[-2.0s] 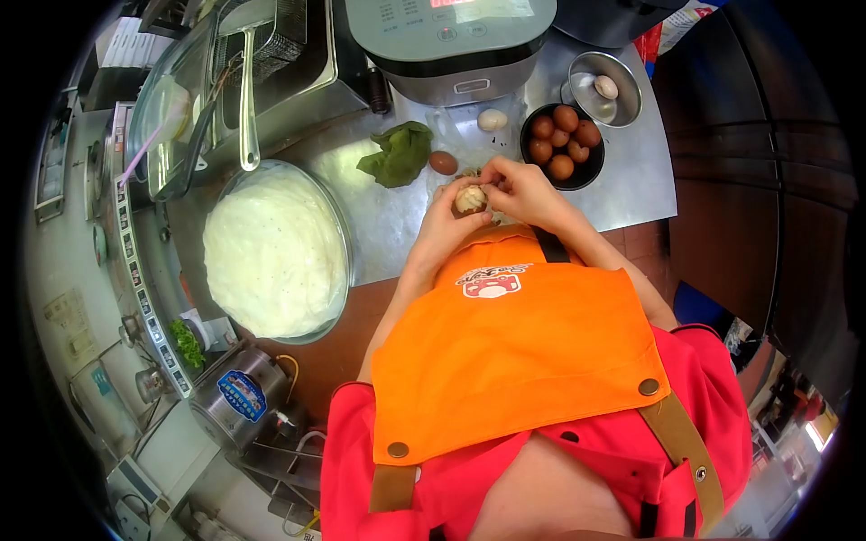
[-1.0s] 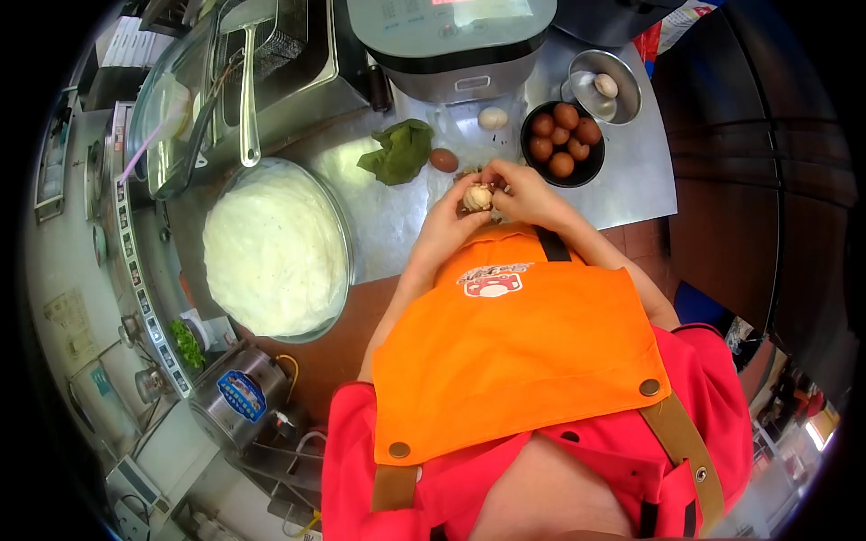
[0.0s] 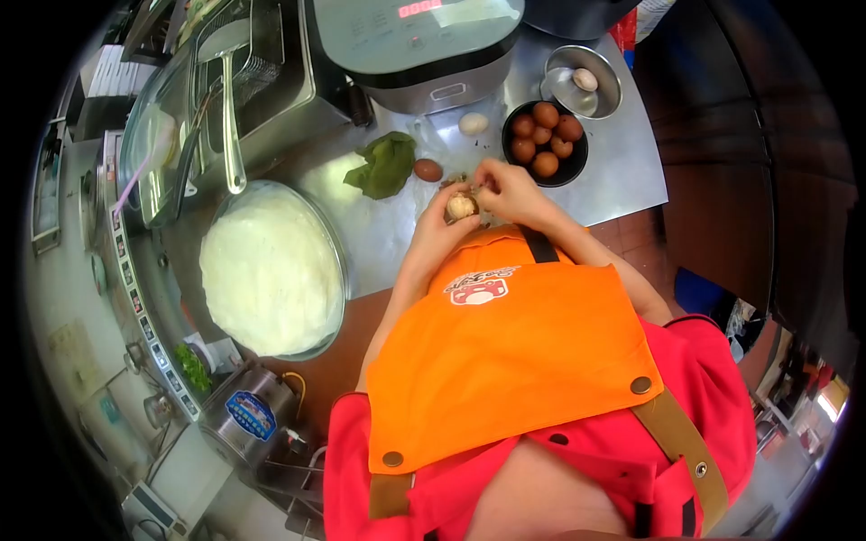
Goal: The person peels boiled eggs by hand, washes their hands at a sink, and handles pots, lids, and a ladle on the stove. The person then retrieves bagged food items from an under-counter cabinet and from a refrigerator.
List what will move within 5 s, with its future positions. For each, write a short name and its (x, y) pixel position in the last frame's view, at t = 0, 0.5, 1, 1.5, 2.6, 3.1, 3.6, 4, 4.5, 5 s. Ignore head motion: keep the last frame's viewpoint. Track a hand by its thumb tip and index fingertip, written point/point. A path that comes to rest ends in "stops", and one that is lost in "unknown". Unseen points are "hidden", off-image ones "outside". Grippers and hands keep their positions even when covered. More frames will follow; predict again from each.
boiled egg: (461, 207) (453, 201) (459, 207) (453, 204) (453, 201) (453, 203) (449, 197) (448, 197) (448, 205) (443, 196)
left hand: (476, 219)/(469, 188) (472, 212)/(463, 180) (473, 220)/(464, 188) (476, 214)/(467, 185) (473, 213)/(463, 183) (472, 217)/(464, 187) (471, 209)/(459, 178) (467, 210)/(455, 179) (470, 215)/(461, 186) (454, 209)/(437, 173)
right hand: (482, 190)/(482, 182) (468, 204)/(462, 184) (474, 203)/(471, 188) (466, 200)/(462, 189) (469, 196)/(459, 184) (471, 199)/(461, 188) (468, 202)/(463, 183) (470, 196)/(462, 183) (464, 205)/(461, 189) (476, 184)/(468, 179)

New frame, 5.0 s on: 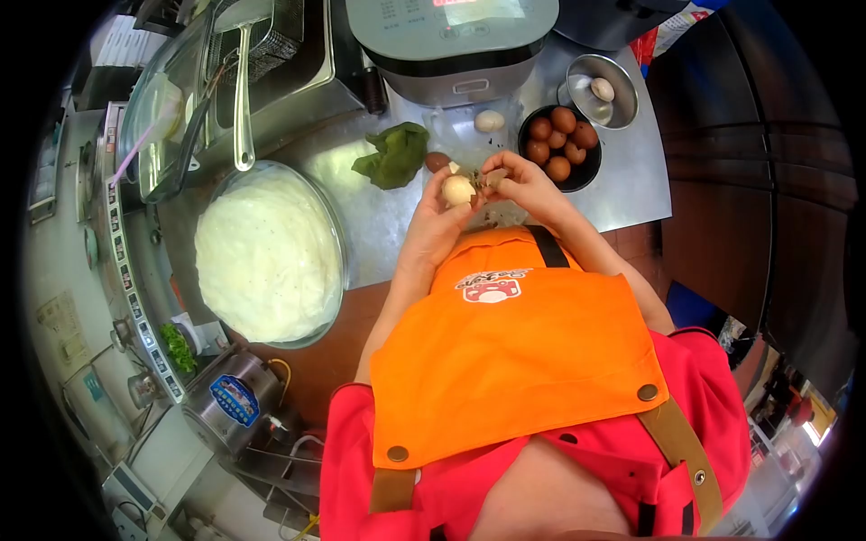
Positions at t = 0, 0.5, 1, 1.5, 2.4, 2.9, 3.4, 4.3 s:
boiled egg: (457, 191) (458, 195) (463, 196) (446, 188) (460, 200) (459, 198) (462, 206) (619, 94)
left hand: (469, 205)/(453, 168) (480, 206)/(469, 174) (481, 209)/(472, 175) (453, 200)/(446, 167) (447, 192)/(453, 170) (443, 186)/(464, 186) (470, 212)/(471, 184) (447, 179)/(460, 181)
right hand: (492, 182)/(484, 176) (477, 204)/(473, 180) (483, 191)/(479, 182) (499, 180)/(498, 173) (490, 185)/(487, 171) (467, 207)/(455, 181) (479, 211)/(463, 171) (621, 94)/(606, 88)

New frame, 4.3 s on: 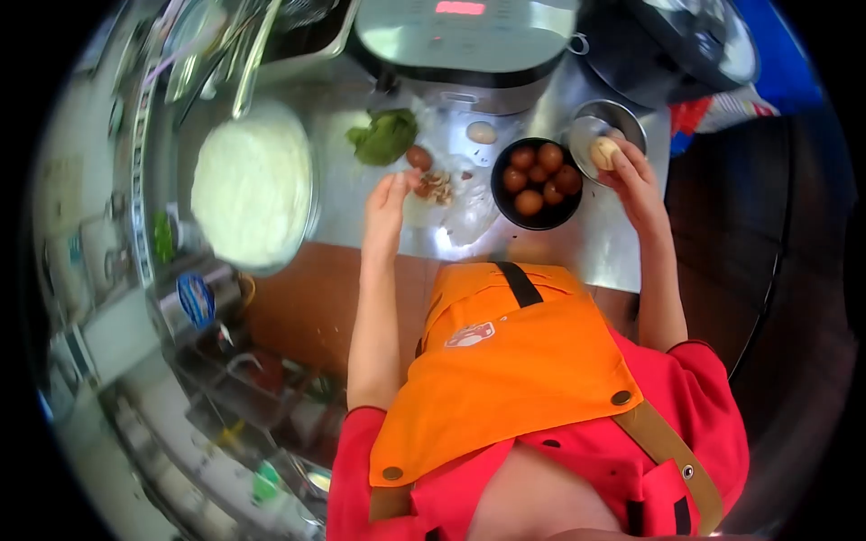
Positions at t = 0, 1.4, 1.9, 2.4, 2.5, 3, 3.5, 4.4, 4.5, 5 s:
boiled egg: (604, 153) (576, 220) hidden hidden hidden hidden hidden hidden hidden hidden
chrome faucet lever: hidden hidden (251, 465) (251, 465) (251, 465) (251, 465) (251, 465) (268, 467) stops
left hand: (401, 179)/(415, 184) (352, 228)/(384, 204) (301, 372)/(301, 359) (254, 420)/(256, 417) (254, 431)/(256, 428) (254, 456)/(254, 454) (252, 468)/(258, 469) (269, 471)/(268, 464) (270, 468)/(270, 462) (256, 464)/(257, 456)
right hand: (615, 153)/(604, 142) (409, 195)/(385, 181) (349, 215)/(346, 207) (231, 321)/(232, 320) (214, 325)/(215, 324) (229, 434)/(234, 434) (229, 449)/(232, 449) (243, 454)/(245, 454) (245, 454)/(248, 454) (252, 459)/(254, 460)

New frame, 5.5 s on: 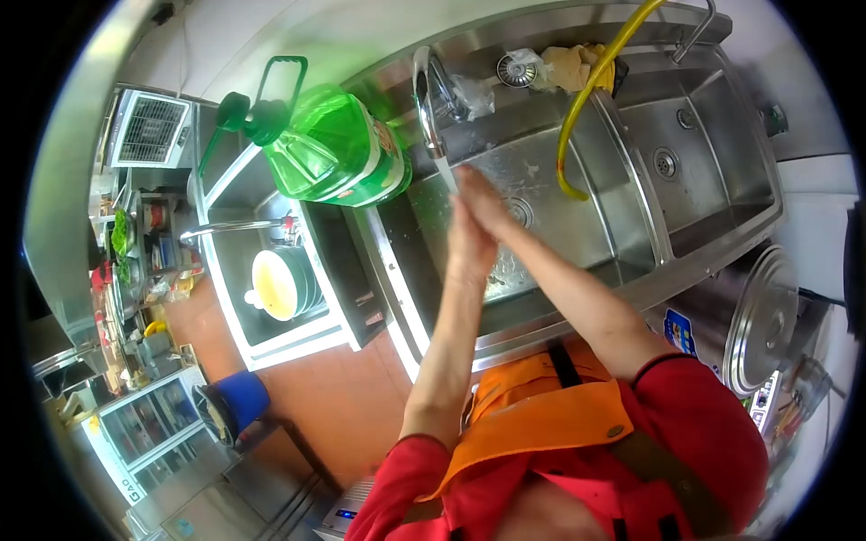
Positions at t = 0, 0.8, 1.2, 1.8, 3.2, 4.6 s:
left hand: (451, 195)/(473, 182) (474, 202)/(468, 194) (400, 120)/(410, 119) (399, 111)/(410, 114) (667, 395)/(685, 390) (755, 450)/(758, 444)
right hand: (453, 191)/(455, 175) (443, 204)/(443, 196) (481, 185)/(477, 185) (507, 207)/(500, 209) (720, 483)/(725, 476) (704, 514)/(703, 513)

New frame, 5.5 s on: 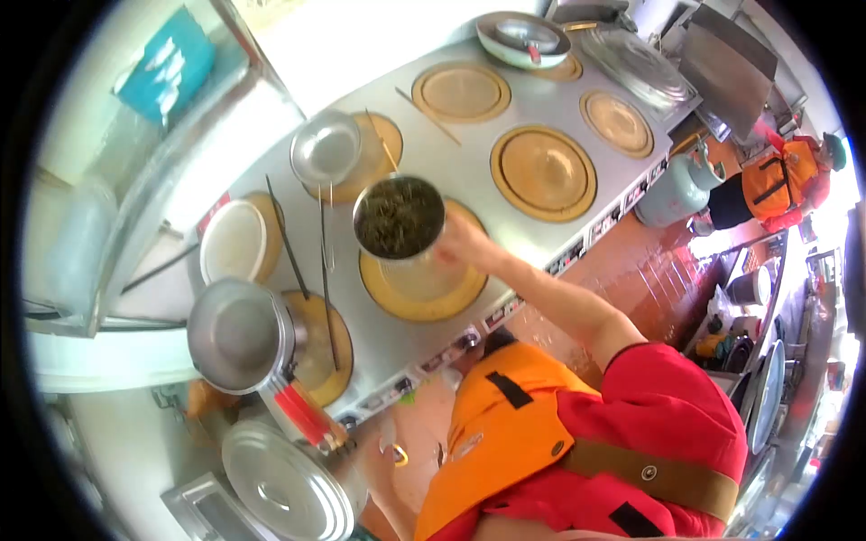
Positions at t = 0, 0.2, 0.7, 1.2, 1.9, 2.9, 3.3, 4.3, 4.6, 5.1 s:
steel saucepan with red handle: (525, 35) (525, 35) (528, 32) (538, 5) (440, 227) (267, 540) (302, 532) (664, 192) (691, 164) (701, 118)
left hand: (390, 448)/(378, 438) (399, 430)/(386, 421) (423, 399)/(401, 391) (426, 392)/(410, 383) (414, 468)/(405, 455) outside outside (659, 260)/(658, 255) (697, 211)/(695, 210) (711, 158)/(708, 157)
right hand: (440, 240)/(435, 218) (471, 206)/(465, 208) (538, 45)/(531, 53) (560, 63)/(558, 60) (566, 362)/(552, 346) outside (487, 481)/(473, 471) (705, 337)/(700, 336) (713, 286)/(709, 288) (708, 166)/(705, 165)

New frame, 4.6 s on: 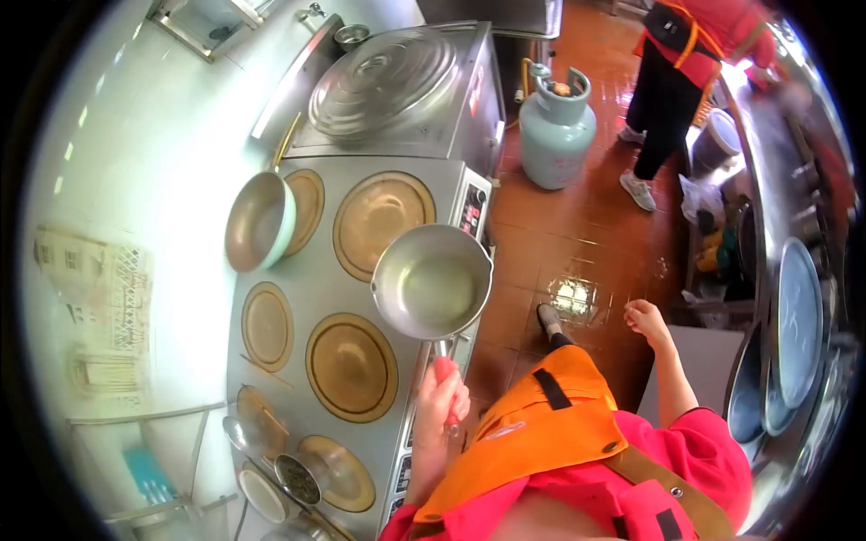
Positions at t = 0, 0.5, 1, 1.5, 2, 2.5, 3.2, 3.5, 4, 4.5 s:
steel saucepan with red handle: (432, 281) (419, 177) (381, 141) (373, 144) (379, 155) (373, 148) (365, 152) stops
large round steel lid: (384, 84) (384, 84) (384, 84) (379, 84) (429, 54) (446, 36) (406, 72) (405, 64) (466, 31) (533, 30)
left hand: (456, 373)/(454, 369) (447, 250)/(444, 248) (427, 158)/(427, 164) (429, 137)/(430, 142) (438, 150)/(438, 157) (426, 147)/(428, 152) (421, 146)/(411, 155) (428, 152)/(410, 164) (428, 152)/(403, 163) (457, 73)/(451, 67)
right hand: (626, 309)/(623, 311) (524, 152)/(522, 151) (382, 65)/(376, 55) (365, 68)/(365, 70) (418, 32)/(415, 34) (436, 14)/(432, 14) (391, 50)/(387, 51) (395, 38)/(391, 39) (462, 2)/(458, 3) (534, 1)/(532, 2)

